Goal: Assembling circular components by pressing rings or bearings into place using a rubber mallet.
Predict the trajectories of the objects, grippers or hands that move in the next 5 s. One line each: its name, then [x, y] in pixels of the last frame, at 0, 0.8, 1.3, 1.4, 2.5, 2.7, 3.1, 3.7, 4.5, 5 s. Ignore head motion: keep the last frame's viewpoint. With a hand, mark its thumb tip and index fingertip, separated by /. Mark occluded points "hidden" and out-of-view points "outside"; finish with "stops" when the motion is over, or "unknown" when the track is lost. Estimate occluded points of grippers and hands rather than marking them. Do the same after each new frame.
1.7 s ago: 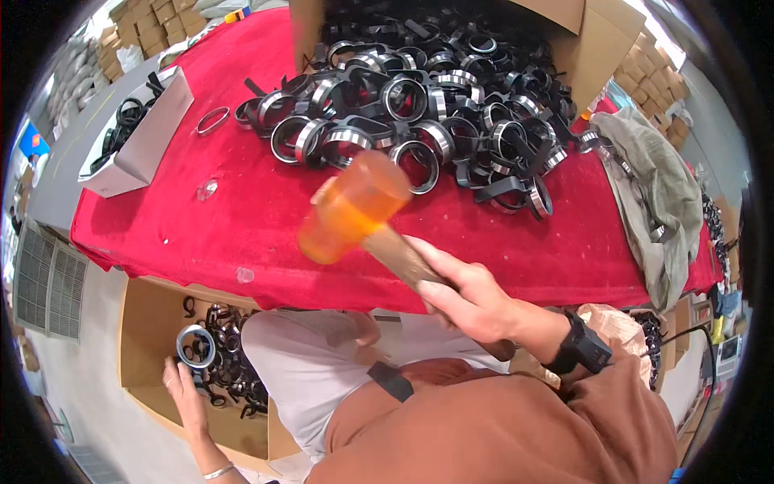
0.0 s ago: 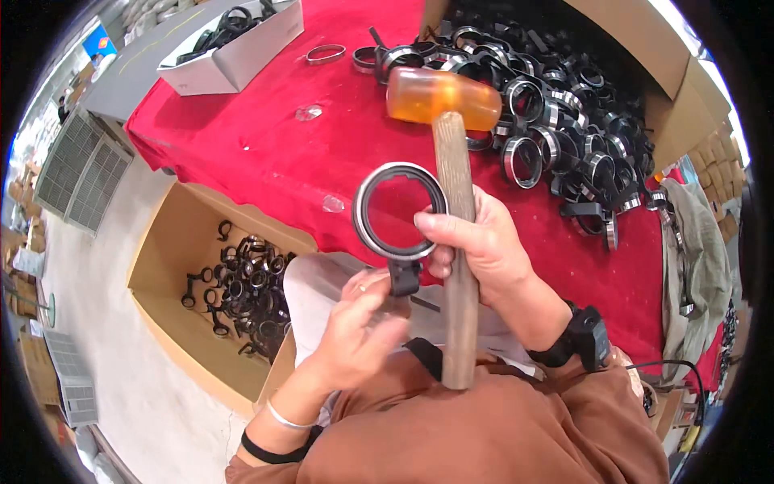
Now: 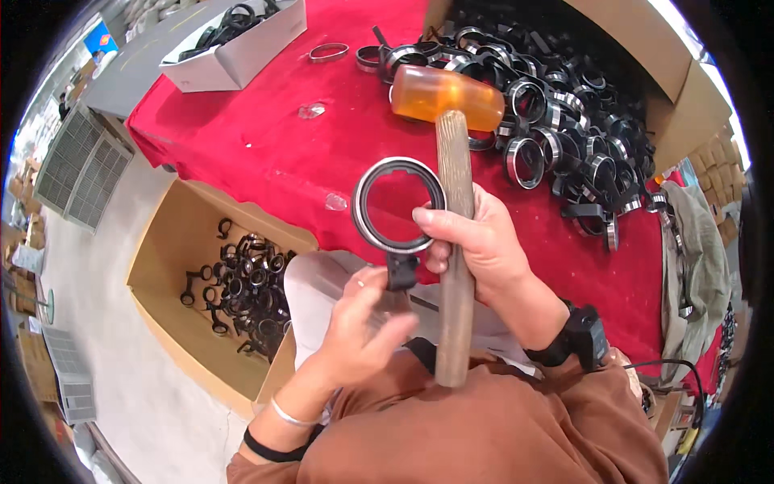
orange rubber mallet with wooden handle: [453, 151] [420, 224] [342, 164] [335, 163] [355, 85] [414, 148] [427, 188] [551, 214] [570, 108] [454, 136]
black and silver ring clamp: [399, 206] [344, 179] [347, 186] [347, 188] [341, 190] [345, 186] [339, 190] hidden hidden hidden
black and silver ring clamp: [478, 134] [478, 134] [478, 134] [478, 134] [478, 134] [478, 134] [478, 134] [478, 134] [500, 149] [385, 176]
left hand: [400, 304]/[407, 274] [324, 216]/[344, 232] [327, 217]/[343, 235] [329, 221]/[343, 242] [325, 206]/[331, 222] [330, 205]/[335, 218] [324, 206]/[330, 220] [285, 194]/[273, 167] [502, 119]/[514, 101] [388, 254]/[392, 237]
right hand: [415, 218]/[427, 208] [452, 281]/[448, 219] [391, 204]/[374, 157] [384, 196]/[367, 150] [404, 138]/[396, 103] [439, 184]/[438, 154] [457, 236]/[456, 193] [561, 262]/[557, 229] [538, 171]/[541, 148] [416, 187]/[432, 178]

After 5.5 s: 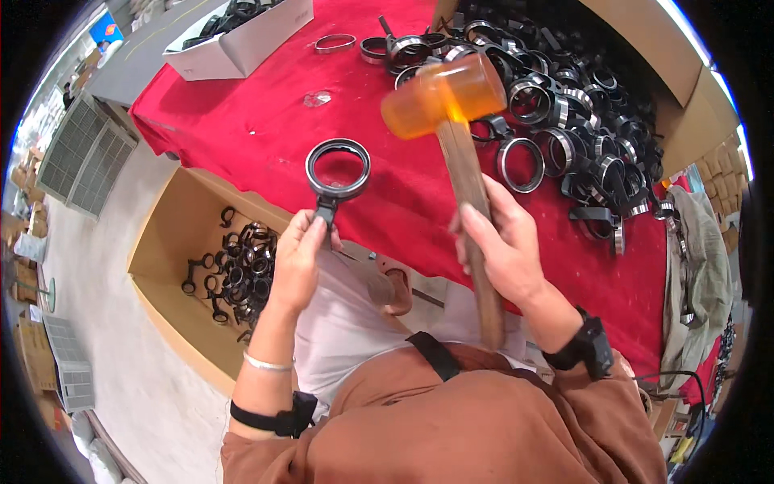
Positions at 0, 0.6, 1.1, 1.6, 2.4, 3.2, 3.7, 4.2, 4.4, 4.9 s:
orange rubber mallet with wooden handle: [457, 148] [383, 204] [316, 82] [387, 132] [345, 112] [413, 142] [423, 168] [462, 210] [551, 225] [576, 221]
black and silver ring clamp: [337, 168] [326, 164] [344, 168] [343, 169] [343, 168] [340, 173] [333, 177] [276, 195] hidden hidden
left hand: [320, 219]/[332, 230] [317, 200]/[330, 217] [319, 204]/[329, 221] [315, 203]/[325, 219] [318, 177]/[326, 201] [313, 180]/[321, 207] [308, 188]/[314, 214] [253, 206]/[268, 215] [196, 238]/[192, 235] [470, 129]/[485, 114]
right hand: [463, 210]/[459, 179] [446, 262]/[430, 201] [381, 129]/[362, 72] [423, 174]/[418, 125] [382, 132]/[368, 93] [435, 178]/[433, 147] [451, 230]/[453, 177] [487, 274]/[487, 226] [555, 282]/[563, 234] [577, 273]/[581, 235]

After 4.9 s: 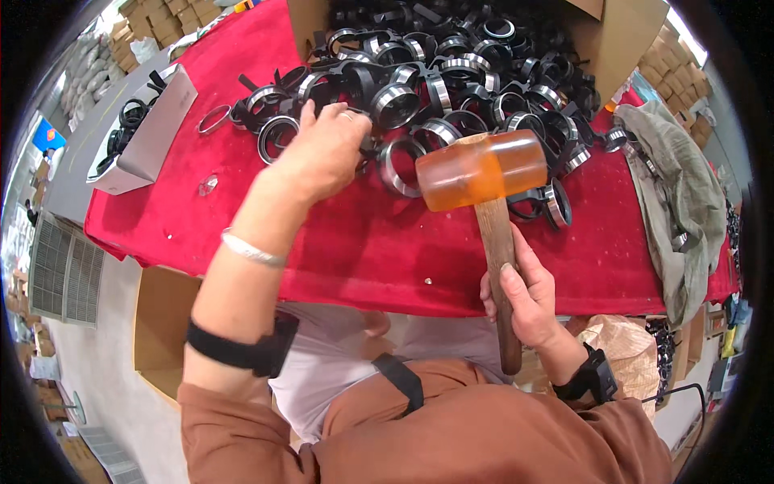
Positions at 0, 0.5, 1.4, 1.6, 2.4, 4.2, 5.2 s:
orange rubber mallet with wooden handle: [491, 212] [392, 235] [241, 140] [255, 200] [271, 210] [326, 258] [449, 201]
black and silver ring clamp: [362, 152] [259, 251] [264, 248] [272, 242] [270, 247] [264, 242] hidden
left hand: [349, 157]/[361, 134] [274, 298]/[259, 296] [257, 281]/[271, 296] [265, 275]/[276, 290] [259, 266]/[276, 288] [255, 263]/[273, 280] unknown
right hand: [504, 271]/[504, 222] [425, 299]/[421, 240] [317, 239]/[270, 145] [297, 223]/[277, 184] [305, 246]/[295, 204] [370, 311]/[359, 255] [479, 250]/[473, 215]

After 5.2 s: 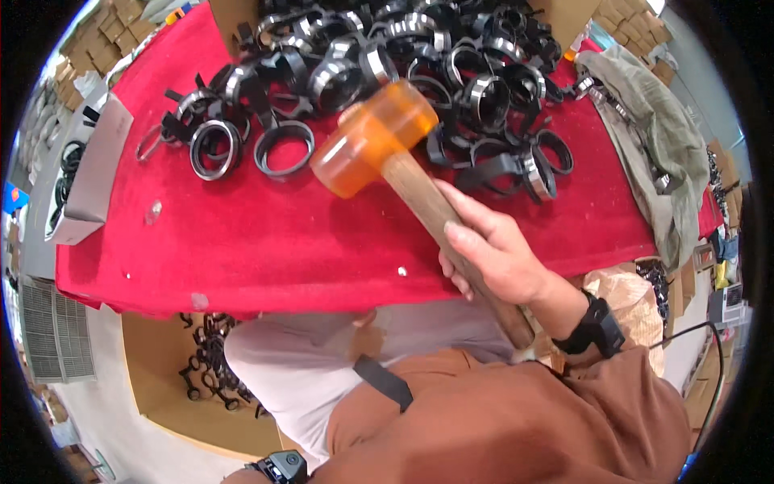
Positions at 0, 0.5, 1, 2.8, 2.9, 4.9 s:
orange rubber mallet with wooden handle: [405, 179] [408, 180] [411, 173] [393, 188] [394, 188] [270, 276]
black and silver ring clamp: [214, 149] [214, 149] [214, 149] [207, 261] [212, 264] hidden

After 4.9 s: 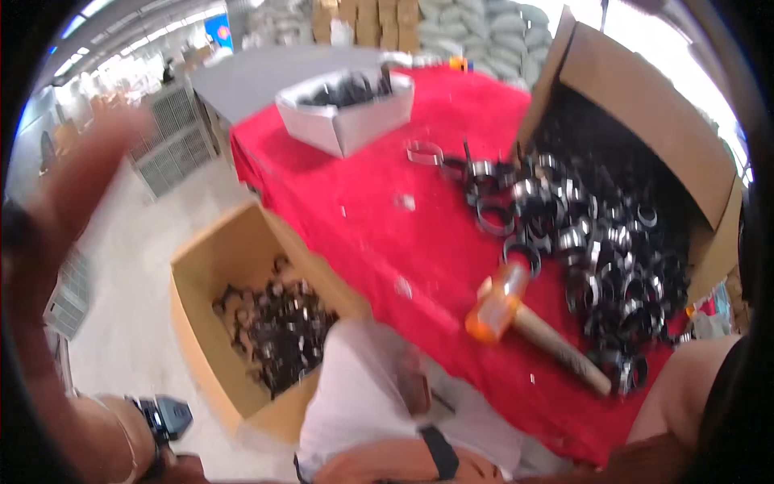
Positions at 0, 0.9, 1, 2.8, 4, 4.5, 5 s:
left hand: [40, 162]/[83, 106] [101, 26]/outside [105, 23]/outside unknown

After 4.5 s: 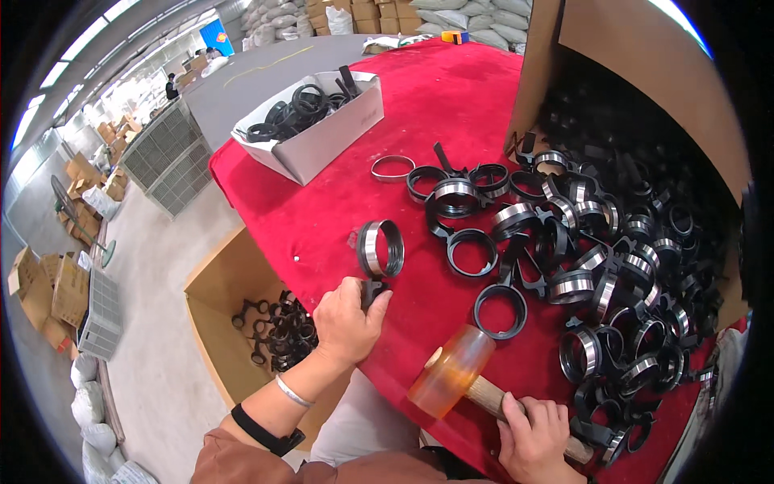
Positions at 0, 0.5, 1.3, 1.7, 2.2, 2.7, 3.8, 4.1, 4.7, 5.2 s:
orange rubber mallet with wooden handle: [479, 390] [490, 383] [488, 389] [464, 408] [423, 386] [418, 366] [413, 320] [373, 283] [361, 307] [418, 324]
black and silver ring clamp: [380, 248] [395, 243] [386, 246] [348, 320] [374, 324] [378, 324] [373, 326] [374, 327] [372, 331] [367, 328]
left hand: [389, 296]/[363, 297] [402, 288]/[375, 289] [388, 293]/[367, 295] [329, 346]/[341, 360] [353, 349]/[358, 365] [357, 347]/[358, 366] [349, 330]/[356, 349] [348, 331]/[355, 352] [345, 326]/[355, 341] [342, 325]/[349, 343]
right hand: [507, 422]/[512, 395] [500, 414]/[519, 378] [486, 429]/[516, 406] [476, 445]/[475, 417] [452, 448]/[467, 396] [437, 439]/[449, 387] [438, 372]/[452, 325] [401, 364]/[413, 302] [390, 352]/[399, 308] [443, 374]/[459, 328]

